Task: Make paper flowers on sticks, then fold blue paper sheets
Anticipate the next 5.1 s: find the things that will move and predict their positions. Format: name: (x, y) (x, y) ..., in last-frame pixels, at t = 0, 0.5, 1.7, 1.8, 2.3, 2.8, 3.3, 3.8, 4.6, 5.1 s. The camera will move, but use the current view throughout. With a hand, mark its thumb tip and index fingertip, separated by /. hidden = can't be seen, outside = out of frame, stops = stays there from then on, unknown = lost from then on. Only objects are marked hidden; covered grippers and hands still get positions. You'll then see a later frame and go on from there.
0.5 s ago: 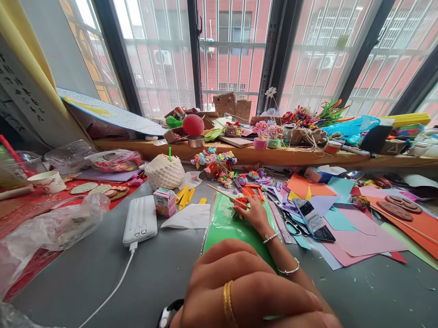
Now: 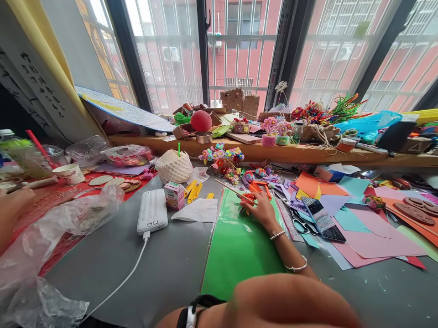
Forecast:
white tissue: (197, 211) (197, 211) (203, 203) (203, 203) (204, 205) (204, 203) (206, 202) (203, 205) stops

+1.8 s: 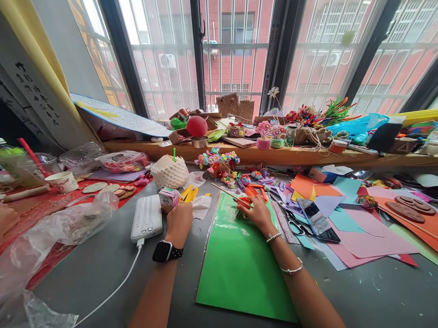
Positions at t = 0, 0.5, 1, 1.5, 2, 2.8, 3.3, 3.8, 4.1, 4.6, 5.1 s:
white tissue: (199, 208) (200, 210) (200, 208) (202, 207) (196, 210) (196, 210) (198, 208) (201, 207) (196, 215) (191, 209) (188, 210)
left hand: (189, 208)/(189, 211) (188, 209)/(189, 212) (183, 210)/(187, 211) (193, 207)/(193, 209) (239, 236)/(246, 233) (206, 207)/(208, 210) (185, 219)/(183, 218) (185, 212)/(185, 214) (192, 212)/(189, 221) (185, 216)/(180, 220) (199, 204)/(199, 208)

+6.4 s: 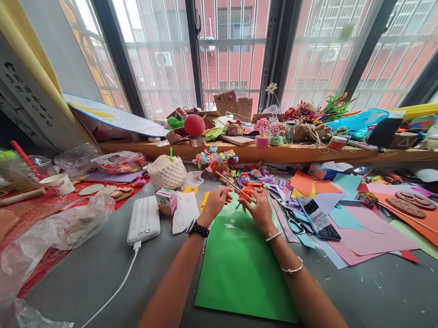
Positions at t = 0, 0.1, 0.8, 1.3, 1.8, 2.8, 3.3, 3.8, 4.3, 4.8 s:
orange and yellow paper flower: (246, 196) (246, 196) (237, 197) (239, 201) (239, 202) (239, 205) (236, 200) (238, 200) (237, 193) (235, 197)
thin wooden stick: (235, 187) (236, 187) (235, 185) (236, 187) (236, 196) (237, 197) (236, 192) (241, 187) (233, 192) (238, 199)
left hand: (230, 191)/(232, 195) (235, 192)/(234, 189) (241, 204)/(237, 187) (240, 204)/(241, 194) (239, 206)/(241, 198) (237, 210)/(240, 204) (238, 207)/(237, 190) (236, 206)/(237, 191) (236, 200)/(235, 190) (232, 200)/(239, 191)
right hand: (240, 198)/(246, 192) (241, 197)/(247, 190) (241, 197)/(239, 192) (239, 199)/(239, 195) (239, 207)/(242, 200) (241, 210)/(242, 206) (240, 205)/(239, 194) (241, 203)/(246, 202) (239, 203)/(243, 206) (242, 201)/(242, 198)

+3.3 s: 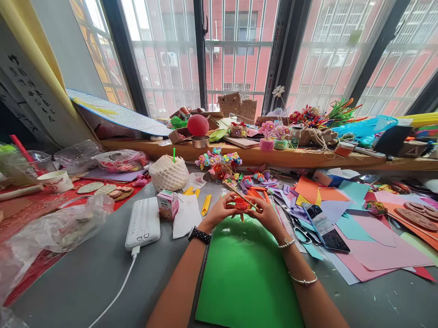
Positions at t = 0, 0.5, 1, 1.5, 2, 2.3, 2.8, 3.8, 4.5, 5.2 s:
orange and yellow paper flower: (241, 205) (243, 205) (242, 198) (239, 202) (244, 201) (243, 203) (244, 204) (245, 230) stops
thin wooden stick: (241, 196) (246, 191) (238, 196) (244, 204) (236, 225) (240, 226) (241, 225) (250, 190) (244, 192) (242, 193)
left hand: (243, 212)/(241, 194) (241, 211)/(242, 196) (241, 205)/(240, 194) (236, 204)/(244, 196) (240, 206)/(243, 196) (241, 207)/(245, 200) (241, 208)/(247, 202) (246, 219)/(243, 216) stops
right hand: (244, 210)/(244, 199) (246, 209)/(251, 207) (244, 208)/(248, 211) (248, 206)/(247, 203) (244, 208)/(244, 204) (245, 208)/(243, 204) (245, 208)/(245, 206) (245, 216)/(246, 216) stops

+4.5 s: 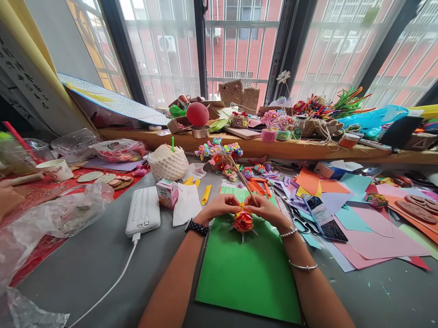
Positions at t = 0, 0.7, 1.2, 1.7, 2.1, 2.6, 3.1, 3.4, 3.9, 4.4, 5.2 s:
orange and yellow paper flower: (243, 220) (243, 220) (243, 221) (243, 218) (242, 214) (245, 199) stops
thin wooden stick: (244, 182) (242, 183) (241, 182) (239, 179) (234, 181) (252, 179) (239, 185) (232, 188) (238, 184) (237, 184) (238, 189)
left hand: (243, 211)/(239, 208) (245, 210)/(240, 206) (245, 210)/(239, 206) (245, 207)/(239, 204) (245, 205)/(239, 204) (249, 203)/(244, 191) (249, 208)/(245, 194) (249, 206)/(248, 197) (248, 208)/(248, 206) (249, 206)/(248, 204) (246, 198)/(248, 201)
right hand: (243, 208)/(245, 208) (243, 208)/(247, 208) (243, 208)/(248, 208) (244, 205)/(248, 207) (244, 203)/(246, 204) (254, 192)/(254, 191) (252, 195)/(250, 193) (251, 197)/(250, 197) (251, 197)/(249, 196) (251, 196)/(248, 194) (253, 196)/(251, 191)

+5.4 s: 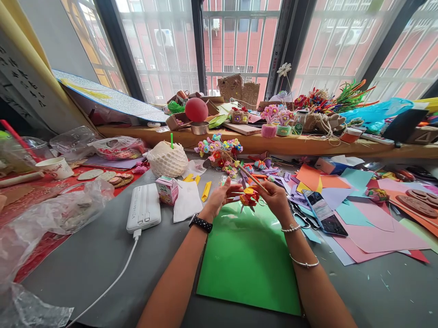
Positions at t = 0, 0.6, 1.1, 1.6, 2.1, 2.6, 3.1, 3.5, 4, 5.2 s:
orange and yellow paper flower: (249, 197) (241, 208) (242, 208) (240, 193) (248, 187) (248, 189) (247, 187) (246, 186) (247, 187) (234, 190)
thin wooden stick: (252, 179) (241, 188) (246, 184) (256, 166) (255, 167) (252, 165) (253, 165) (252, 165) (239, 170) (215, 196)
left hand: (234, 180)/(243, 188) (242, 194)/(242, 195) (243, 193)/(239, 197) (236, 184)/(234, 184) (244, 193)/(245, 191) (242, 193)/(245, 194) (242, 193)/(245, 196) (241, 192)/(243, 194) (239, 184)/(239, 186) (232, 184)/(231, 180)
right hand: (254, 189)/(251, 188) (245, 197)/(244, 197) (246, 198)/(244, 198) (252, 187)/(252, 189) (249, 188)/(250, 190) (249, 187)/(250, 189) (248, 186)/(250, 192) (249, 186)/(251, 192) (247, 189)/(247, 191) (238, 198)/(234, 199)

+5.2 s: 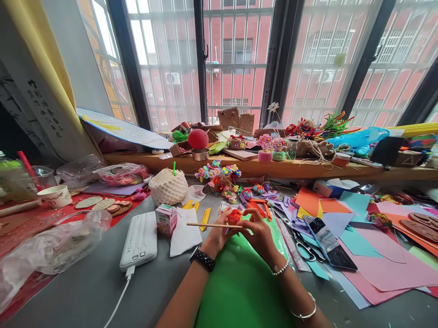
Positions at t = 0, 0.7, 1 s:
thin wooden stick: (215, 225) (220, 217) (221, 217)

